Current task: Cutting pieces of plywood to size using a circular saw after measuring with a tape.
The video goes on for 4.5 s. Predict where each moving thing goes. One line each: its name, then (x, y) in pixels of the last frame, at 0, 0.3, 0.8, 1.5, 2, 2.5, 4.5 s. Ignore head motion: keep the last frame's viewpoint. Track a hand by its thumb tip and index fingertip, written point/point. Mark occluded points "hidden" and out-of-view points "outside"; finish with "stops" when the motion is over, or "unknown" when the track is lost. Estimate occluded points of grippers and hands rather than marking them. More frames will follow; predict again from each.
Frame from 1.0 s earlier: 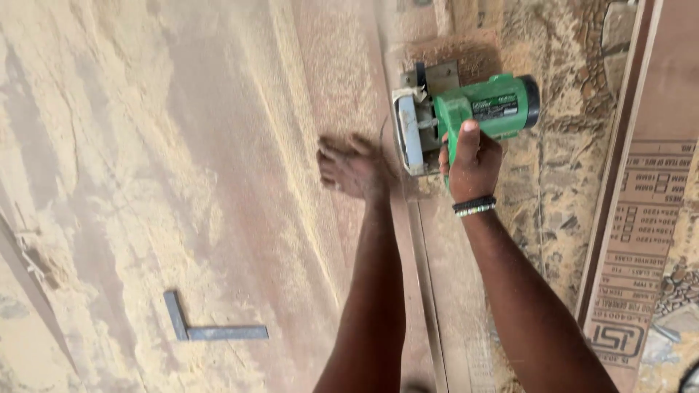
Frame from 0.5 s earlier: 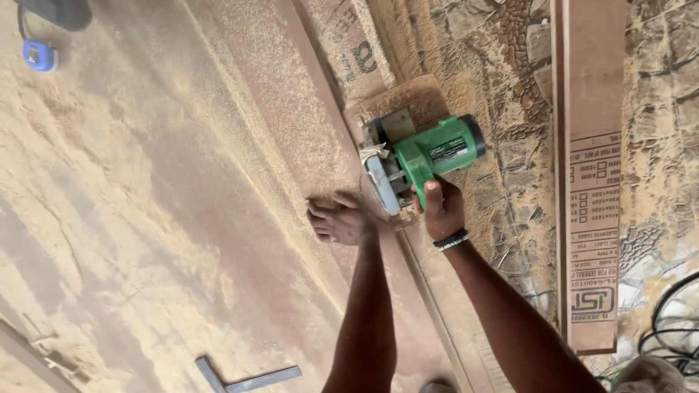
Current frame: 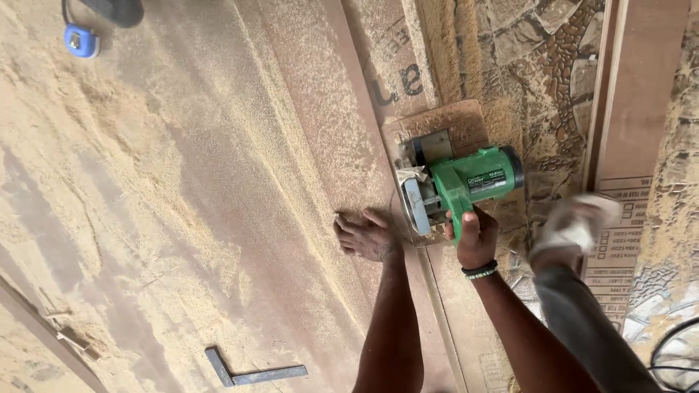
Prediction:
green circular saw: (453, 183) (442, 153) (426, 80) (406, 3) outside outside hidden
left hand: (364, 209)/(336, 215) (362, 207)/(334, 215) (360, 200)/(331, 210) (360, 199)/(330, 208) (312, 61)/(275, 77) (283, 14)/(271, 42) (269, 17)/(258, 50)
right hand: (470, 213)/(449, 216) (460, 178)/(439, 185) (440, 103)/(419, 122) (415, 21)/(397, 50) outside/(395, 22) outside unknown

